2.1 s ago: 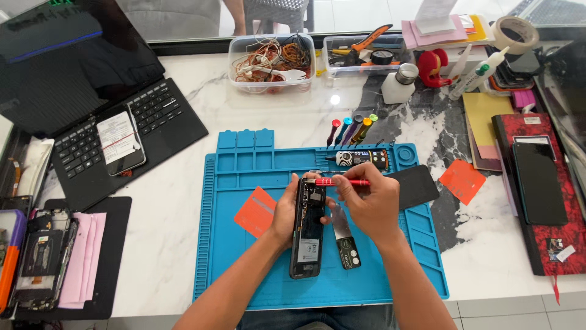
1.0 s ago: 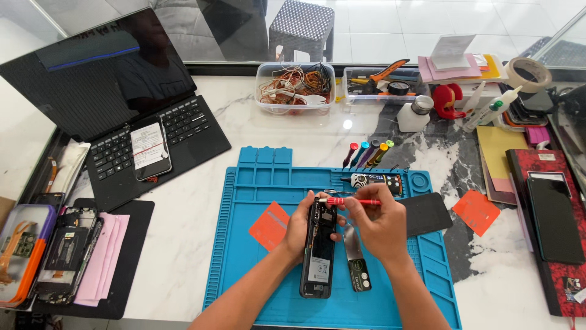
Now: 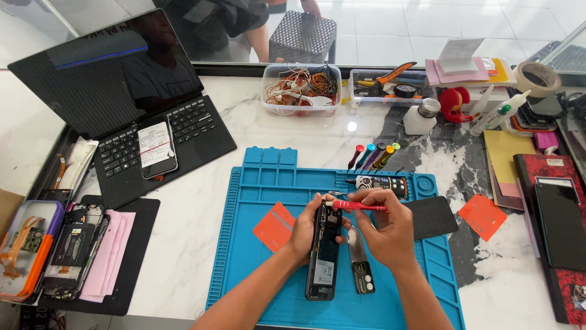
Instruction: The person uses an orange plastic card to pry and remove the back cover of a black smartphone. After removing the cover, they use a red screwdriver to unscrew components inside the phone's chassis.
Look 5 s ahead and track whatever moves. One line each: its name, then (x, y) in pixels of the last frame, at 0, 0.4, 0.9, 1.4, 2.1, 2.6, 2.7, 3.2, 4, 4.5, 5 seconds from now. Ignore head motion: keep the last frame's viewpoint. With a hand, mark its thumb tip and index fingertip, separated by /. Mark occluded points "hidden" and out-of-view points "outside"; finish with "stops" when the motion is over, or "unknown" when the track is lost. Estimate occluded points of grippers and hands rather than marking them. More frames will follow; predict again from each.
red screwdriver: (356, 206) (356, 204) (369, 200) (369, 199) (353, 207) (350, 210) (350, 207) (352, 208) stops
left hand: (320, 191)/(335, 207) (320, 192)/(337, 204) (319, 193)/(336, 177) (317, 193)/(338, 181) (315, 190)/(343, 199) (319, 193)/(341, 206) stops
right hand: (353, 208)/(362, 205) (353, 209)/(365, 199) (363, 196)/(377, 193) (360, 195)/(374, 193) (345, 205)/(360, 204) (342, 210)/(348, 203) (340, 207)/(352, 199) (348, 212)/(355, 194) (355, 210)/(362, 201) (350, 213)/(358, 209) (349, 213)/(361, 207)

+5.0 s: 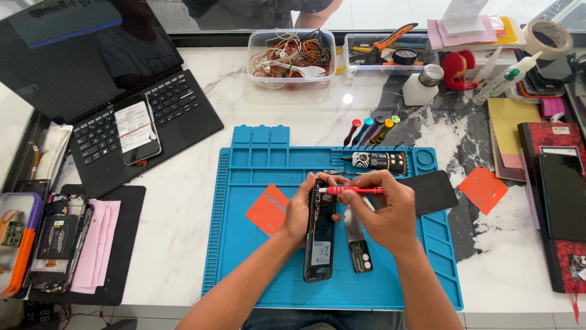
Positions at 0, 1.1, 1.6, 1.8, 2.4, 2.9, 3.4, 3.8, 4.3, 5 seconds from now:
black smartphone with exposed internals: (320, 231) (324, 233) (318, 229) (314, 217) (312, 218) (313, 218) (317, 222) stops
red screwdriver: (352, 191) (358, 177) (362, 187) (356, 190) (347, 192) (344, 192) (347, 185) (348, 189) (351, 191) (353, 187)
left hand: (312, 172)/(333, 185) (317, 182)/(336, 166) (303, 174)/(334, 171) (294, 168)/(334, 163) (291, 169)/(344, 165) (296, 170)/(337, 161) (300, 170)/(340, 165) stops
right hand: (344, 194)/(357, 187) (351, 175)/(360, 174) (352, 185)/(369, 185) (347, 189)/(367, 190) (342, 192)/(355, 187) (334, 194)/(348, 196) (338, 192)/(350, 171) (345, 190)/(353, 185) (350, 188)/(356, 190) (345, 189)/(359, 180)

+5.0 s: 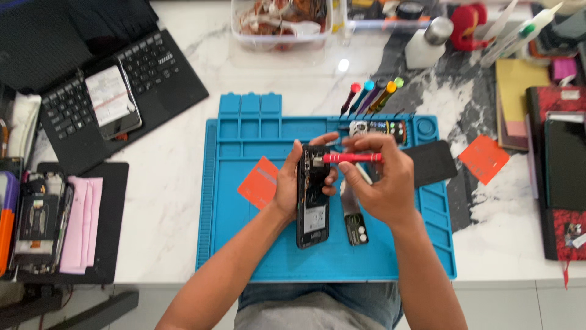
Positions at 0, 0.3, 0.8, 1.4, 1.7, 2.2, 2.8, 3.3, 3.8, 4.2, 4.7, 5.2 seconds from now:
black smartphone with exposed internals: (313, 196) (313, 197) (314, 196) (314, 196) (315, 198) (318, 205) (315, 200) (311, 188) stops
red screwdriver: (349, 158) (349, 160) (346, 157) (359, 144) (357, 143) (359, 144) (360, 149) (355, 153) (357, 152) (358, 152) (347, 159) (342, 162)
left hand: (297, 142)/(337, 137) (295, 142)/(335, 138) (294, 140)/(334, 138) (295, 141)/(328, 132) (297, 144)/(321, 126) (292, 150)/(318, 138) (287, 146)/(325, 144) (276, 136)/(326, 137) (284, 138)/(329, 138) (284, 138)/(329, 140) (289, 138)/(335, 140) (290, 139)/(335, 141)
right hand: (340, 161)/(356, 150) (344, 158)/(355, 152) (342, 161)/(353, 147) (355, 148)/(367, 140) (354, 148)/(362, 139) (356, 146)/(364, 139) (357, 153)/(370, 142) (355, 154)/(377, 137) (357, 153)/(379, 136) (358, 153)/(378, 140) (344, 161)/(361, 151) (343, 166)/(357, 156)

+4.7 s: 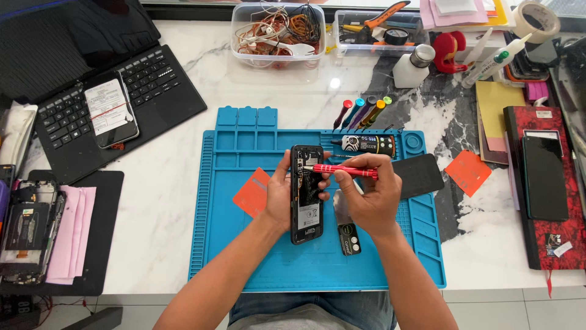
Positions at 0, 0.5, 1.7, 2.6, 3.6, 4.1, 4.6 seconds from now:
right hand: (340, 172)/(355, 163) (338, 176)/(351, 167) (332, 180)/(344, 170) (343, 175)/(356, 173) stops

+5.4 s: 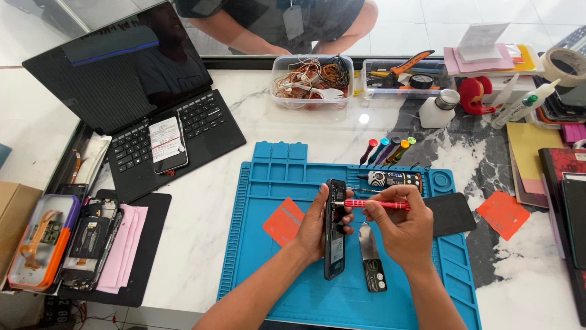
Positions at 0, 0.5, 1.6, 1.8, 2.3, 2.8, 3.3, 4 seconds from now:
red screwdriver: (373, 204) (383, 195) (376, 195) (384, 192) (378, 199) (393, 203) (396, 208) (397, 206)
left hand: (324, 184)/(353, 194) (321, 188)/(351, 189) (319, 191)/(349, 184) (314, 194)/(345, 186) (314, 195)/(347, 188) (313, 187)/(358, 184) (307, 187)/(358, 178) (307, 188)/(360, 178)
right hand: (368, 205)/(381, 198) (378, 193)/(394, 187) (370, 192)/(383, 189) (379, 188)/(394, 185) (374, 196)/(388, 189) (390, 200)/(409, 196) (392, 204)/(415, 203) (392, 203)/(416, 202)

